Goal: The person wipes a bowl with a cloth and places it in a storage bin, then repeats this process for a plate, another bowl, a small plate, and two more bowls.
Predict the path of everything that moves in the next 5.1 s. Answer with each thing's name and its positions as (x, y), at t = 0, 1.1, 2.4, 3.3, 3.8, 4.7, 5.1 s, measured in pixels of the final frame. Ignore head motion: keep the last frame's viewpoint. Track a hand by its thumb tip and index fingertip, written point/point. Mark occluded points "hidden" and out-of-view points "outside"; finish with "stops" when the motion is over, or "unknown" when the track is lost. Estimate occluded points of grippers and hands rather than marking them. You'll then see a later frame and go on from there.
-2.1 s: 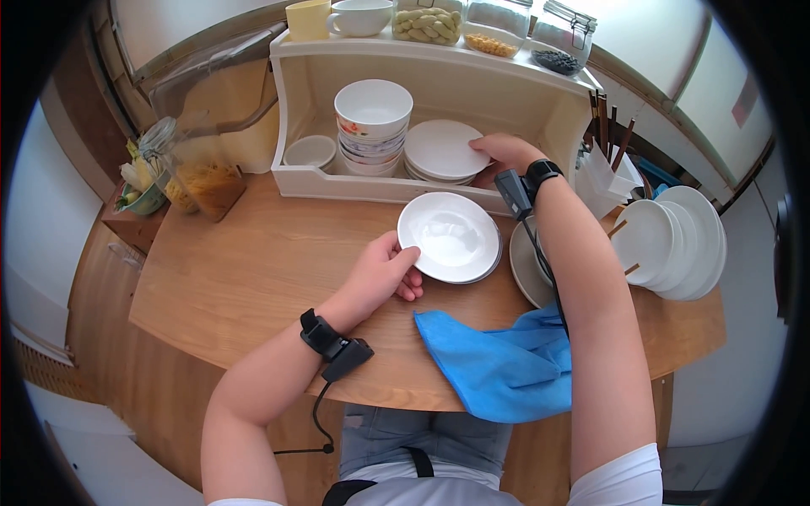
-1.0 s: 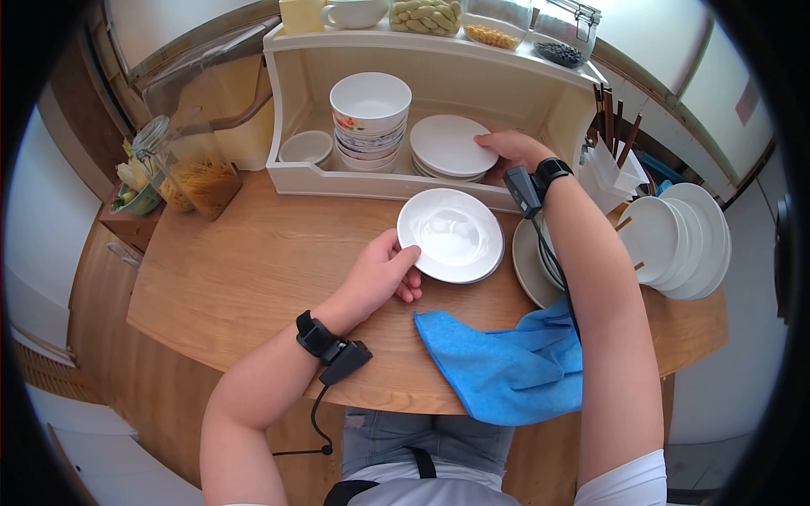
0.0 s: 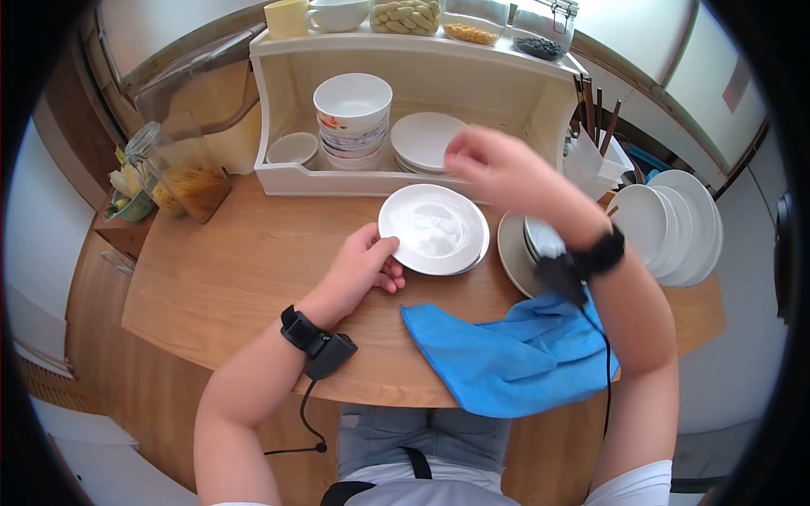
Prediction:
small white plate: (430, 229) (414, 242) (410, 303) (416, 322) (420, 286) (425, 319) (423, 317)
blue cloth: (509, 359) (525, 365) (513, 362) (509, 360) (513, 353) (507, 354) (507, 356)
left hand: (398, 240)/(402, 242) (364, 227)/(381, 217) (387, 250)/(383, 267) (406, 275)/(420, 280) (399, 268)/(407, 244) (401, 303)/(417, 288) (403, 298)/(421, 286)
right hand: (453, 166)/(458, 157) (445, 321)/(443, 312) (458, 293)/(475, 301) (453, 296)/(442, 306) (460, 283)/(441, 289) (457, 290)/(434, 288) (454, 291)/(435, 288)

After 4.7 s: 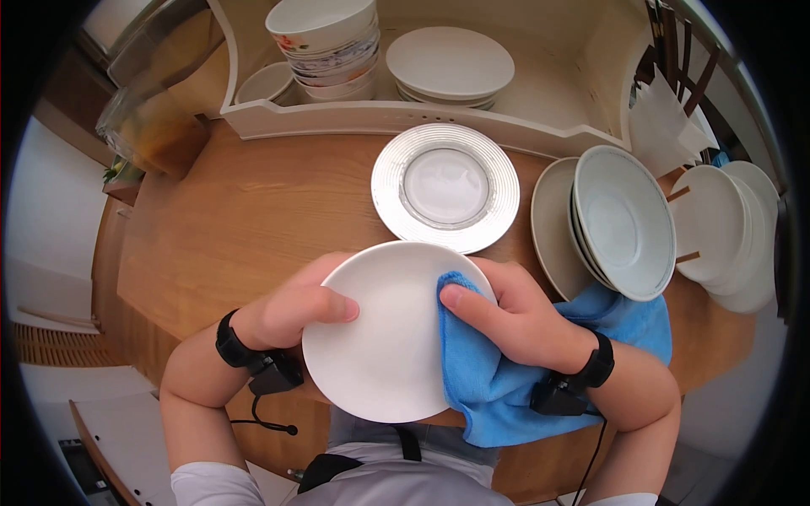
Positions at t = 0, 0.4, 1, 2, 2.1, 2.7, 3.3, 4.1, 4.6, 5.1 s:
small white plate: (397, 330) (395, 326) (394, 316) (400, 345) (405, 349) (398, 289) (398, 302) (406, 337) (406, 318) (396, 275)
left hand: (354, 311)/(400, 273) (359, 304)/(404, 273) (364, 264)/(406, 254) (369, 276)/(413, 279) (402, 323)/(434, 306) (310, 233)/(374, 233) (348, 265)/(386, 233) (393, 297)/(415, 287) (338, 232)/(403, 242) (340, 241)/(380, 230)
right hand: (448, 296)/(422, 279) (444, 295)/(423, 278) (454, 279)/(433, 257) (445, 300)/(431, 282) (436, 316)/(429, 295) (457, 281)/(437, 262) (449, 287)/(434, 263) (446, 297)/(438, 275) (454, 294)/(440, 268) (453, 290)/(431, 260)

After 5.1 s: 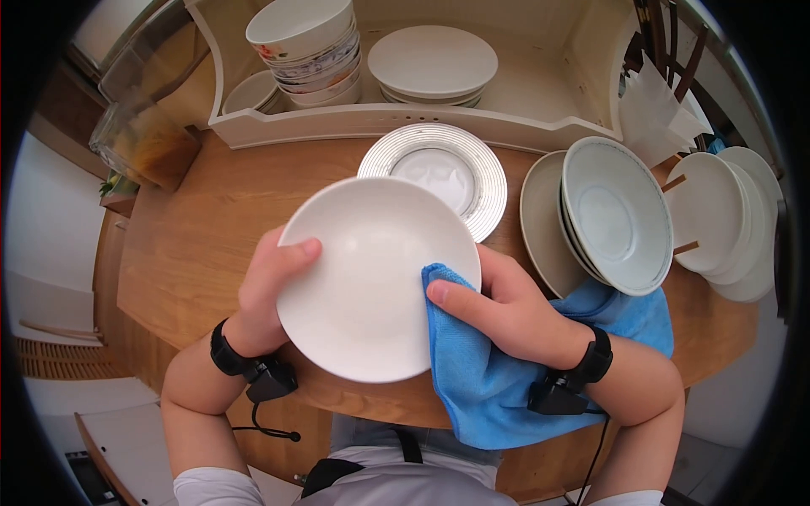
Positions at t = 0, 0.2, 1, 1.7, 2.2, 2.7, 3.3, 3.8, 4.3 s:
small white plate: (378, 278) (378, 269) (378, 266) (391, 310) (385, 265) (389, 289) (386, 262) (388, 288) (386, 282)
left hand: (320, 246)/(362, 234) (303, 225)/(356, 221) (295, 244)/(350, 227) (328, 278)/(375, 255) (307, 260)/(355, 232) (301, 260)/(368, 242) (318, 273)/(363, 240) (276, 253)/(356, 242) (286, 244)/(352, 234)
right hand: (436, 291)/(415, 262) (437, 299)/(416, 264) (439, 287)/(416, 265) (444, 284)/(414, 266) (436, 304)/(414, 276) (443, 282)/(413, 282) (434, 311)/(416, 258) (437, 301)/(410, 272) (434, 305)/(412, 259)

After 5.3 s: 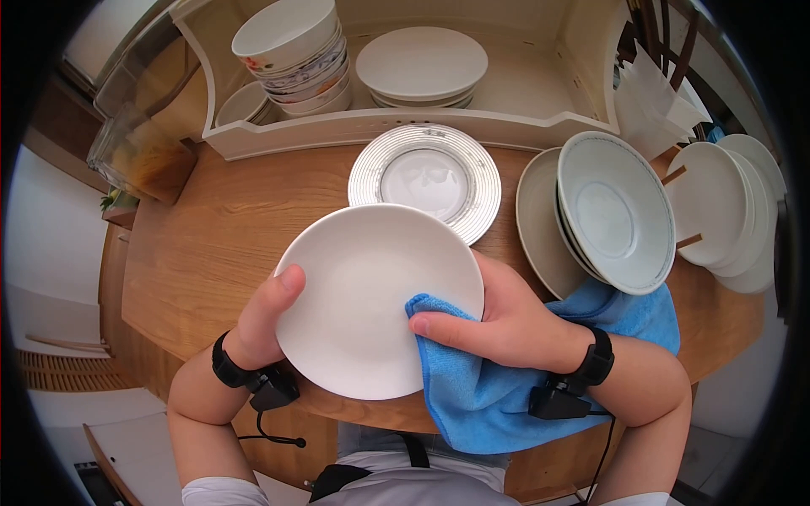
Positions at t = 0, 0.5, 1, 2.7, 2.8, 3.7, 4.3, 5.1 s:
left hand: (290, 267)/(351, 249) (297, 276)/(350, 249) (308, 286)/(354, 253) (319, 290)/(356, 256) (316, 286)/(357, 255) unknown

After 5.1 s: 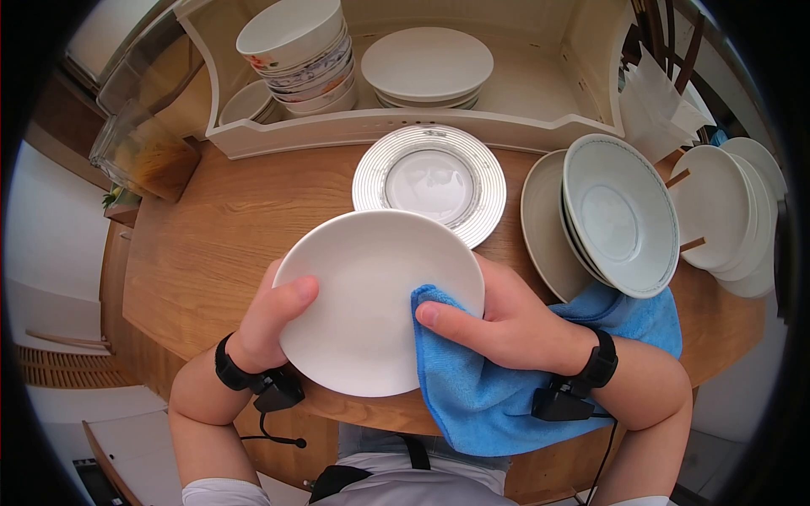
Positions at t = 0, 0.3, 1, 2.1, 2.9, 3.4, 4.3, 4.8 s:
small white plate: (378, 302) (367, 275) (383, 333) (384, 324) (382, 318) (382, 325) stops
left hand: (308, 280)/(352, 253) (279, 252)/(337, 230) (320, 301)/(380, 276) (309, 283)/(375, 267) (306, 286)/(366, 264) (317, 311)/(375, 283) unknown
right hand: (425, 319)/(407, 260) (424, 324)/(408, 263) (428, 318)/(410, 293) (424, 320)/(419, 270) (421, 326)/(428, 267) (417, 334)/(427, 273) (418, 333)/(426, 274) unknown

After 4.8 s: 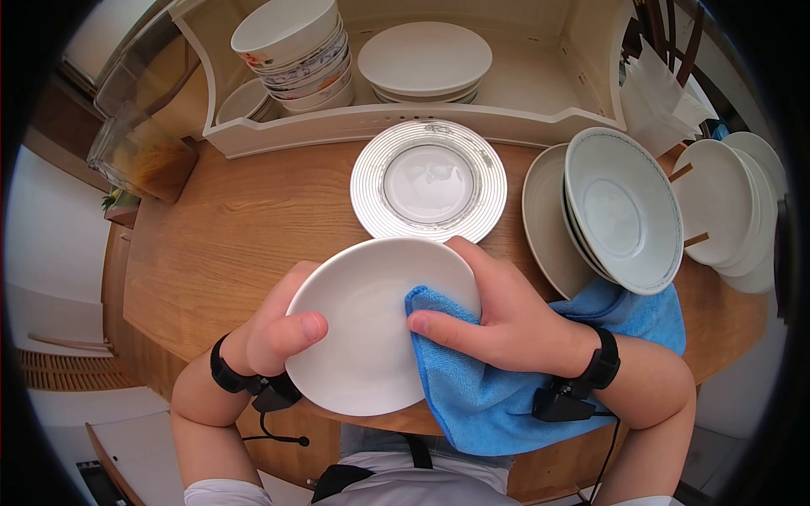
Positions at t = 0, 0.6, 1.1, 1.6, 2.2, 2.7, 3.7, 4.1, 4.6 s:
small white plate: (383, 325) (382, 325) (381, 314) (369, 283) (369, 284) (376, 328) (368, 288) (374, 290) (377, 292)

